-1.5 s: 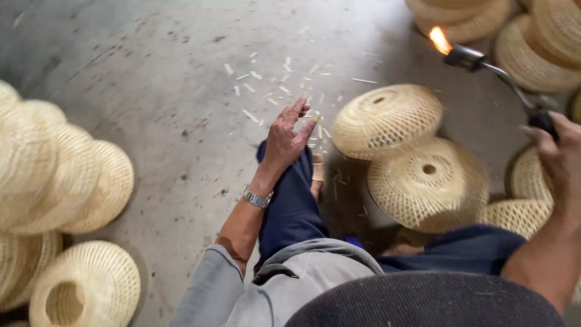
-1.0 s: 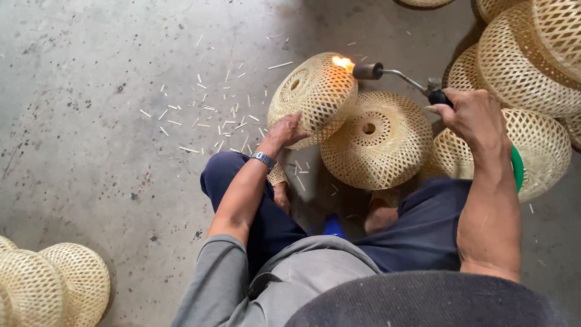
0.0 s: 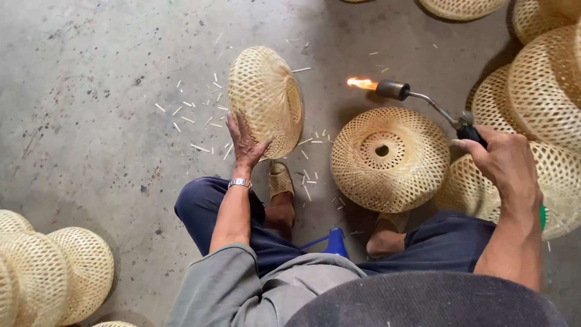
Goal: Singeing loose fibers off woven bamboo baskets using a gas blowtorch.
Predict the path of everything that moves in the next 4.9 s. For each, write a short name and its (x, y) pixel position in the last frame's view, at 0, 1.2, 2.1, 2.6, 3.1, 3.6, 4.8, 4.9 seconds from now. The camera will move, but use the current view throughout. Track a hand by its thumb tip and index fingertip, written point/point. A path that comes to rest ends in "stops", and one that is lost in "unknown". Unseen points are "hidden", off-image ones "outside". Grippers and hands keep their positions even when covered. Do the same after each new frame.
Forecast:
gas blowtorch: (434, 104) (452, 94) (522, 141) (529, 136) (524, 132) (579, 117) (530, 167) (538, 167)
round woven bamboo basket: (265, 102) (282, 124) (414, 127) (411, 122) stops
left hand: (273, 140)/(237, 112) (299, 148)/(286, 128) (387, 182)/(405, 146) (393, 173)/(415, 137) (398, 175)/(417, 131) (358, 166)/(349, 175) (380, 120)/(370, 103) (425, 155)/(426, 112)
right hand: (456, 142)/(467, 134) (475, 129)/(490, 133) (551, 182)/(569, 176) (560, 177)/outside (555, 172)/(576, 158) outside (557, 214)/(580, 202) (556, 212)/(576, 205)

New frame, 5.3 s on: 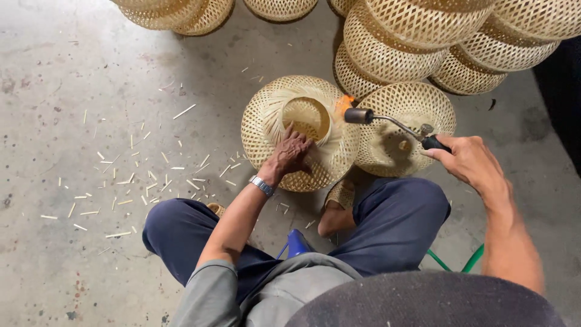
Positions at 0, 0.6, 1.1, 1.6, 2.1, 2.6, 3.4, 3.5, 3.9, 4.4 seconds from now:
gas blowtorch: (399, 125) (397, 116) (397, 97) (376, 70) (384, 71) (356, 61) (302, 61) (301, 62) (282, 79) (285, 92)
left hand: (310, 173)/(312, 138) (299, 173)/(304, 137) (257, 164)/(247, 132) (237, 155)/(219, 128) (235, 155)/(219, 130) (235, 155)/(220, 129) (234, 158)/(216, 133) stops
right hand: (428, 150)/(433, 142) (427, 140)/(431, 128) (423, 121)/(433, 112) (402, 82)/(416, 78) (409, 79)/(429, 78) (383, 69)/(401, 70) (316, 72)/(332, 55) (315, 73)/(333, 55) (306, 82)/(324, 72) (306, 102)/(319, 81)

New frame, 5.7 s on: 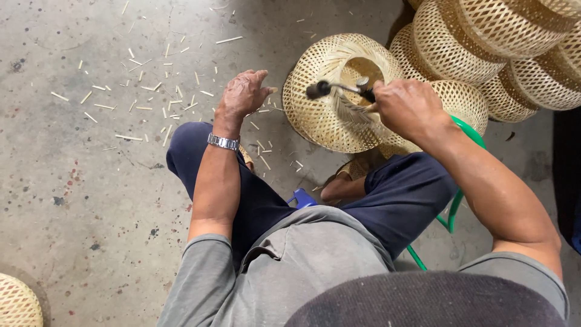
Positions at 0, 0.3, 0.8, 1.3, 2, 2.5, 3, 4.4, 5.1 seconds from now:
gas blowtorch: (347, 88) (351, 109) (378, 133) (394, 138) (429, 144) (439, 121) (437, 101) (382, 60) (367, 112)
round woven bamboo basket: (347, 92) (347, 92) (347, 92) (347, 92) (347, 92) (347, 95) (342, 99) (340, 103) (340, 104)
left hand: (271, 91)/(264, 73) (271, 88)/(265, 74) (271, 87)/(268, 75) (272, 89)/(270, 78) (276, 94)/(273, 80) (326, 132)/(329, 98) (337, 151)/(346, 109) (319, 149)/(337, 112) (329, 146)/(336, 114)
right hand: (376, 100)/(387, 94) (383, 121)/(391, 113) (408, 157)/(418, 143) (422, 171)/(434, 159) (453, 169)/(462, 159) (460, 149)/(464, 145) (454, 129)/(460, 125) (401, 84)/(411, 88) (376, 149)/(386, 136)

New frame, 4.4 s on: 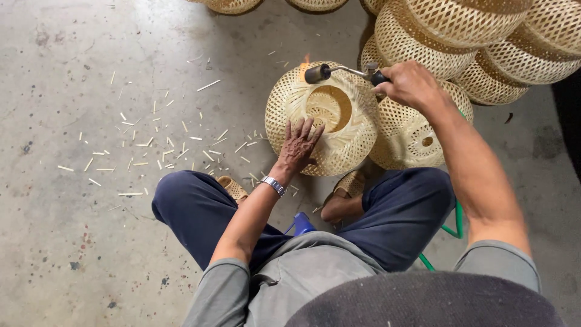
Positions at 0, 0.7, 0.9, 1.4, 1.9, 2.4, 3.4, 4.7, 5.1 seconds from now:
gas blowtorch: (352, 71) (351, 120) (352, 123) (354, 117) (341, 90) (338, 93) (326, 77) (324, 106) (341, 77)
round woven bamboo basket: (321, 117) (322, 117) (323, 119) (302, 108) (285, 75) (289, 58) (296, 65) (319, 73) (314, 77)
left hand: (314, 163)/(323, 125) (323, 159)/(323, 128) (321, 159)/(324, 128) (337, 149)/(338, 129) (316, 140)/(312, 133) (290, 124)/(291, 112) (290, 127)/(287, 121) (295, 133)/(294, 130) (307, 135)/(309, 129)
right hand: (374, 90)/(386, 91) (367, 155)/(373, 140) (365, 160)/(372, 144) (374, 158)/(373, 136) (353, 105)/(352, 100) (364, 102)/(360, 103) (359, 103)/(350, 78) (338, 131)/(337, 107) (363, 101)/(355, 77)

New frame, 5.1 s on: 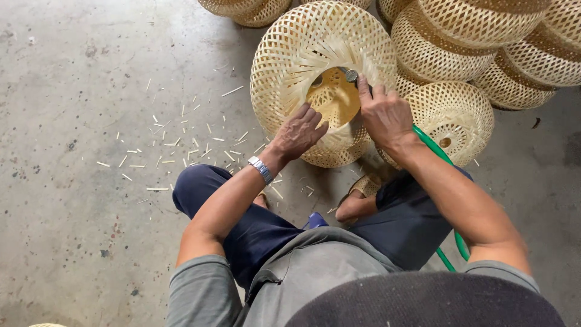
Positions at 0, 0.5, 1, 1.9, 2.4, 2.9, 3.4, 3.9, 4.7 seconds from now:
gas blowtorch: (349, 74) (352, 81) (340, 117) (335, 80) (342, 72) (336, 76) (337, 84) (333, 113) (332, 88)
round woven bamboo basket: (323, 76) (297, 72) (315, 68) (311, 76) (287, 79) (279, 77) (281, 78) (292, 75) (293, 72)
left hand: (316, 131)/(318, 126) (317, 131)/(314, 123) (313, 132)/(318, 119) (323, 142)/(337, 125) (327, 134)/(319, 129) (317, 134)/(313, 126) (315, 132)/(311, 125) (318, 132)/(316, 123) (306, 136)/(318, 123)
right hand: (370, 96)/(362, 74) (373, 95)/(375, 85) (364, 131)/(360, 118) (350, 107)/(351, 83) (366, 93)/(357, 74) (361, 93)/(358, 79) (361, 100)/(361, 92) (355, 126)/(359, 117) (360, 111)/(356, 88)

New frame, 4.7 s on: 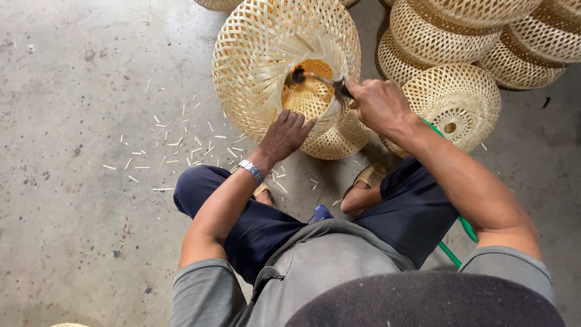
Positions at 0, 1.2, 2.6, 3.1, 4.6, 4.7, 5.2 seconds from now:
gas blowtorch: (325, 81) (337, 93) (327, 102) (322, 89) (298, 113) (299, 111) (296, 115)
round woven bamboo basket: (286, 67) (278, 73) (199, 67) (190, 81) (177, 86) (175, 86) (165, 67)
left hand: (302, 131)/(314, 118) (303, 137)/(309, 116) (199, 76)/(198, 80) (160, 78)/(166, 74) (132, 107)/(147, 87) (142, 106)/(158, 90) (130, 105)/(142, 87)
right hand: (355, 103)/(350, 79) (376, 128)/(374, 97) (365, 151)/(372, 125) (353, 142)/(361, 116) (333, 156)/(336, 131) stops

